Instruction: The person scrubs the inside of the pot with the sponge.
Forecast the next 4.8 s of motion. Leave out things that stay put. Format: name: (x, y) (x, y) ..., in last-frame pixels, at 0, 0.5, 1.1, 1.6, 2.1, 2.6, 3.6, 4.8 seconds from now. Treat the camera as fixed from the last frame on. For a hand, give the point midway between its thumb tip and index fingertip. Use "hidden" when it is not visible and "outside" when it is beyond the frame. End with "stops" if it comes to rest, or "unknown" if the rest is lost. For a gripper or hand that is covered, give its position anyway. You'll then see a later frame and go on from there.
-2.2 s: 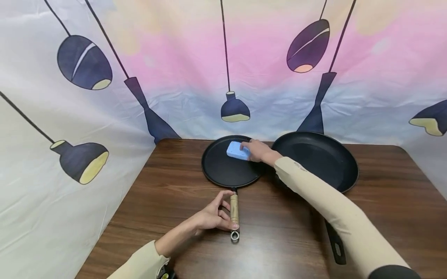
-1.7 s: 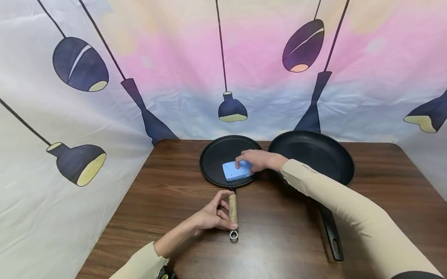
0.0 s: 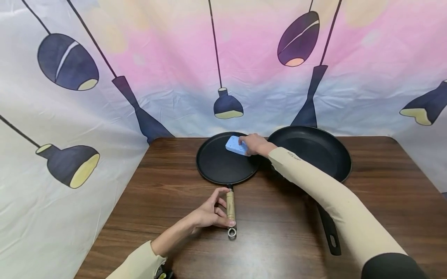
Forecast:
light blue sponge: (237, 146) (224, 170) (210, 153) (228, 141) (242, 145) (234, 164) (234, 142) (216, 169)
right hand: (237, 150) (223, 175) (205, 157) (225, 144) (238, 151) (232, 171) (230, 146) (215, 172)

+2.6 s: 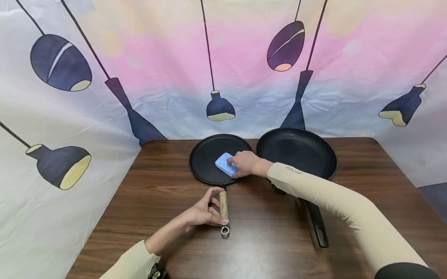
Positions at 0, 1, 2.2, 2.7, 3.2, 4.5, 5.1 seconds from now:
light blue sponge: (227, 164) (226, 143) (209, 170) (224, 154) (223, 161) (227, 166) (283, 141)
left hand: (219, 206) (219, 206) (219, 205) (220, 205) (220, 206) (221, 206) (228, 193)
right hand: (224, 171) (222, 147) (208, 173) (222, 157) (222, 164) (226, 167) (278, 146)

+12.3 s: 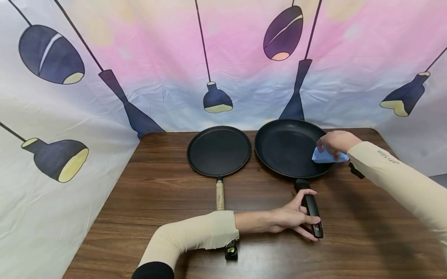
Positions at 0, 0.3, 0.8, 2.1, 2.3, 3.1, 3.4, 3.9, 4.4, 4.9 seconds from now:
light blue sponge: hidden (320, 167) (271, 155) (324, 147) (332, 155) (293, 169) (271, 151) (288, 130) (318, 147) (329, 161)

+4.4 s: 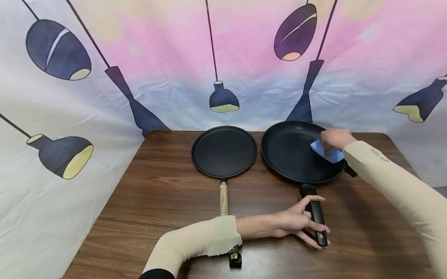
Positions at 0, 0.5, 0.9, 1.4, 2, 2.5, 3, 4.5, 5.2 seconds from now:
light blue sponge: (327, 150) (337, 165) (301, 175) (271, 154) (281, 138) (299, 135) (321, 150) (281, 139) (306, 133)
right hand: (321, 151) (329, 168) (294, 173) (265, 152) (274, 138) (294, 132) (310, 149) (276, 140) (302, 131)

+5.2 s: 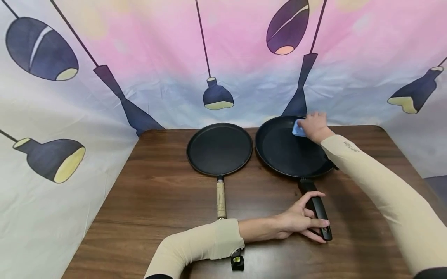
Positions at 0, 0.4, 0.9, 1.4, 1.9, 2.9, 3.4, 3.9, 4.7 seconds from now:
light blue sponge: (301, 129) (332, 150) (312, 169) (278, 161) (272, 140) (316, 137) (330, 160) (296, 169) (276, 135)
right hand: (298, 127) (327, 152) (306, 170) (272, 159) (265, 140) (313, 134) (322, 163) (287, 168) (272, 137)

